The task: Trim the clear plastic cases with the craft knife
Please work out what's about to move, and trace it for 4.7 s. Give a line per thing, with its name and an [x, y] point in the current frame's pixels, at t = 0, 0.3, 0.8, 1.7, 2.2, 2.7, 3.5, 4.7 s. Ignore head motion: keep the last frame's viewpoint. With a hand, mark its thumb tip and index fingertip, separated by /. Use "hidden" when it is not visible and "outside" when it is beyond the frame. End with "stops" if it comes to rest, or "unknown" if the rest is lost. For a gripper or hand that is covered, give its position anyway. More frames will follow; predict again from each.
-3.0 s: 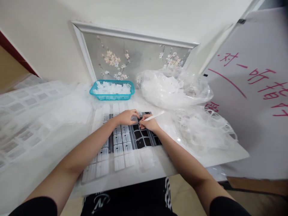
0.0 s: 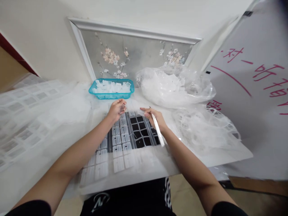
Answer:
white craft knife: [157, 128] [158, 125] [143, 130] [150, 127] [151, 128] [155, 127] [153, 128] [150, 127]
small clear plastic case: [141, 112] [144, 113] [134, 115] hidden hidden hidden hidden hidden
left hand: [127, 101]/[125, 103] [136, 107]/[134, 108] [135, 105]/[140, 108] [137, 111]/[138, 112] [139, 109]/[137, 111] [134, 109]/[133, 108] [138, 118]/[140, 116] [138, 113]/[133, 119]
right hand: [145, 113]/[144, 116] [147, 111]/[150, 115] [136, 122]/[135, 120] [143, 116]/[142, 118] [141, 118]/[145, 118] [144, 115]/[146, 117] [143, 117]/[143, 117] [144, 117]/[143, 115]

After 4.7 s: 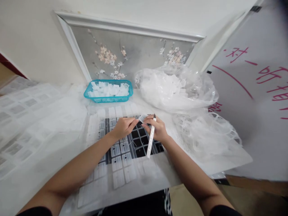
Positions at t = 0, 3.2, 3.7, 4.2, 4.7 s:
white craft knife: [151, 137] [152, 118] [153, 117] [155, 118] [150, 119]
small clear plastic case: hidden hidden [142, 115] [126, 112] hidden
left hand: [138, 122]/[133, 127] [140, 111]/[141, 106] [139, 110]/[137, 111] [129, 103]/[129, 106] [133, 121]/[137, 119]
right hand: [144, 125]/[144, 124] [145, 117]/[147, 119] [145, 118]/[146, 119] [142, 118]/[143, 119] [139, 121]/[141, 122]

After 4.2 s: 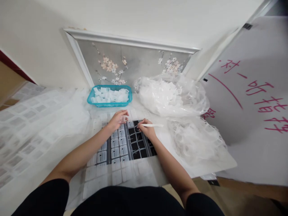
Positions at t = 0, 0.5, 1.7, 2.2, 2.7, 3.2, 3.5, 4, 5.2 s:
white craft knife: [150, 125] [146, 126] [143, 136] [146, 138] [143, 140] [145, 139] [144, 139] [146, 138] [145, 141]
small clear plastic case: [125, 119] hidden [126, 127] hidden hidden hidden hidden [118, 119] hidden
small clear plastic case: hidden [132, 126] [133, 124] [139, 126] [136, 125] [136, 126] [135, 126] [137, 126] [137, 126]
left hand: [127, 111]/[127, 113] [131, 126]/[135, 125] [132, 120]/[133, 120] [134, 131]/[138, 128] [133, 124]/[134, 124] [133, 122]/[133, 123] [132, 120]/[131, 122] [122, 113]/[122, 113] [128, 121]/[128, 121]
right hand: [139, 125]/[140, 125] [137, 127]/[138, 128] [136, 129]/[135, 127] [139, 129]/[137, 129] [138, 131]/[135, 131] [137, 131]/[138, 130] [136, 131]/[137, 131] [139, 129]/[139, 130] [140, 130]/[139, 131]

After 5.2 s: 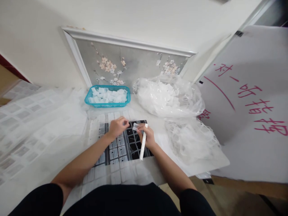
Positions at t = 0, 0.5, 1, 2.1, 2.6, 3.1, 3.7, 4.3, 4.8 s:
white craft knife: [144, 142] [147, 144] [146, 149] [148, 119] [148, 120] [147, 120] [145, 120] [140, 124] [139, 125]
small clear plastic case: hidden hidden hidden hidden hidden hidden [125, 111] [129, 113] [130, 117]
left hand: [127, 121]/[127, 122] [133, 130]/[134, 130] [113, 110]/[124, 115] [122, 101]/[118, 92] [134, 120]/[139, 117] [136, 119]/[137, 119] [123, 106]/[123, 108] [131, 116]/[132, 108] [129, 119]/[135, 114]
right hand: [138, 131]/[138, 132] [141, 132]/[139, 132] [133, 132]/[134, 132] [140, 114]/[140, 116] [138, 119]/[141, 121] [138, 120]/[141, 121] [137, 120]/[139, 121] [134, 118]/[137, 118] [133, 120]/[133, 120]

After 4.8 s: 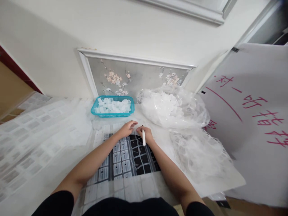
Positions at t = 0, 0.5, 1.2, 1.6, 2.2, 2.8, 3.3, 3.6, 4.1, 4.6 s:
white craft knife: [144, 136] [151, 134] [149, 138] [150, 132] [145, 138] [144, 139] [149, 132] [147, 132] [146, 132] [147, 135]
small clear plastic case: [135, 127] [134, 128] [138, 127] [129, 121] [135, 127] [135, 128] [127, 122] hidden hidden hidden
left hand: [133, 129]/[139, 124] [133, 129]/[137, 129] [137, 126]/[138, 128] [130, 118]/[129, 122] [136, 127]/[135, 125] [136, 128]/[137, 126] [131, 123]/[129, 123] [133, 132]/[136, 130] [134, 130]/[135, 130] [126, 116]/[126, 117]
right hand: [137, 130]/[137, 130] [144, 126]/[143, 128] [142, 127]/[140, 127] [143, 127]/[140, 126] [138, 132]/[136, 126] [137, 133]/[137, 132] [141, 129]/[141, 130] [138, 133]/[139, 133] [137, 133]/[139, 133] [137, 130]/[137, 130]

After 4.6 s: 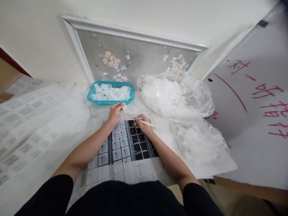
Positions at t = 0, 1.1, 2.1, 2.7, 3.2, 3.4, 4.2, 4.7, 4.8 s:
white craft knife: [146, 123] [160, 115] [154, 128] [152, 135] [147, 136] [155, 142] [157, 141] [166, 143] [164, 145]
small clear plastic case: hidden [147, 97] [130, 115] [130, 119] [128, 120] [130, 123] [127, 123] [136, 125] [134, 124]
left hand: [124, 103]/[124, 104] [132, 107]/[132, 111] [122, 121]/[124, 120] [123, 124]/[128, 121] [124, 121]/[125, 122] [115, 109]/[116, 110] [115, 110]/[115, 111] [111, 110]/[111, 108] [117, 117]/[118, 113]
right hand: [137, 118]/[136, 118] [145, 101]/[153, 99] [131, 119]/[133, 105] [130, 123]/[137, 122] [133, 122]/[135, 125] [137, 127]/[143, 133] [136, 126]/[146, 131] [141, 131]/[155, 131] [140, 130]/[154, 132]

